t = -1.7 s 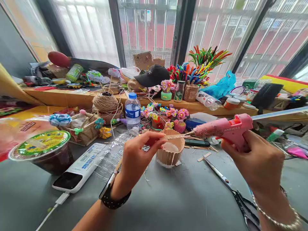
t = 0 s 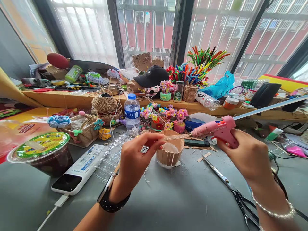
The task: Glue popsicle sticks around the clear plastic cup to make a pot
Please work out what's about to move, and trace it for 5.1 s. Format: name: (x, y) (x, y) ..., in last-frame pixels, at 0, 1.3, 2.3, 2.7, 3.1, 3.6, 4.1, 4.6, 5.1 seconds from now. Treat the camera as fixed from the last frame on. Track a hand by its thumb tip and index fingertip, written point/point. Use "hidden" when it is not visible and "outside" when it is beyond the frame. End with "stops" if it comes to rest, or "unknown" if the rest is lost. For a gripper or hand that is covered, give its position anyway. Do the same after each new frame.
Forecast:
pink hot glue gun: (219, 130) hidden hidden hidden hidden (213, 159) stops
wooden popsicle stick: (173, 137) (169, 139) (188, 154) (189, 152) (188, 150) (195, 145) (210, 144) (195, 164) (184, 170)
clear plastic cup covered with popsicle sticks: (169, 151) (169, 151) (169, 151) (169, 151) (169, 151) (171, 149) (170, 163) (169, 181) (171, 177)
left hand: (163, 142)/(163, 140) (162, 144)/(163, 144) (177, 166)/(185, 162) (176, 172)/(187, 161) (177, 171)/(187, 158) (176, 155)/(175, 145) (174, 157)/(164, 161) (176, 155)/(162, 161) (176, 150)/(178, 154)

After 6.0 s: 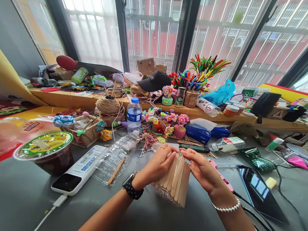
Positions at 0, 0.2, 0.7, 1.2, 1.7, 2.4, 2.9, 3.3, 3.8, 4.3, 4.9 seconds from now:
left hand: (176, 153)/(180, 156) (178, 154)/(181, 156) (183, 168)/(182, 155) (184, 174)/(182, 155) (184, 177)/(183, 155) (183, 177)/(183, 155) (183, 178)/(183, 155) (183, 179)/(183, 155) (182, 180)/(182, 155) stops
right hand: (184, 153)/(185, 154) (183, 154)/(186, 159) (182, 154)/(183, 156) (182, 155)/(187, 160) (181, 156)/(189, 163) (181, 155)/(188, 162) (180, 156)/(185, 160) (182, 153)/(182, 155) (183, 152)/(179, 154) (179, 158)/(176, 160) (179, 158)/(177, 162)

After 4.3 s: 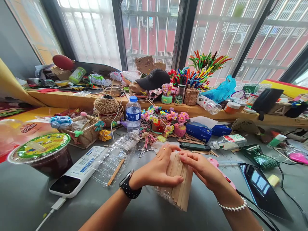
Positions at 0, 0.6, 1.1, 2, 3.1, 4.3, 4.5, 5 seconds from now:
clear plastic cup covered with popsicle sticks: (174, 182) (174, 182) (174, 182) (170, 160) (174, 158) (164, 183) (164, 185) (166, 188)
left hand: (182, 183)/(181, 152) (182, 182)/(182, 153) (182, 185)/(182, 154) (175, 171)/(173, 168) (177, 178)/(171, 173) (146, 150)/(151, 158) (138, 165)/(153, 160) (142, 173)/(153, 163)
right hand: (180, 157)/(176, 160) (180, 157)/(177, 162) (179, 162)/(186, 168) (176, 169)/(175, 170) (192, 152)/(192, 154) (195, 154)/(178, 157) (188, 163)/(168, 163) (193, 174)/(175, 163)

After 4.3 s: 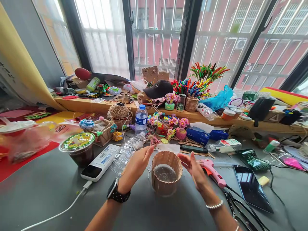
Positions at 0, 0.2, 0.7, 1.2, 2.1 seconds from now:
left hand: (153, 148)/(156, 154) (146, 158)/(158, 156) (149, 165)/(157, 159) unknown
right hand: (191, 152)/(178, 155) (185, 159)/(170, 160) (188, 166)/(175, 159) (194, 168)/(180, 159) (190, 163)/(177, 162)

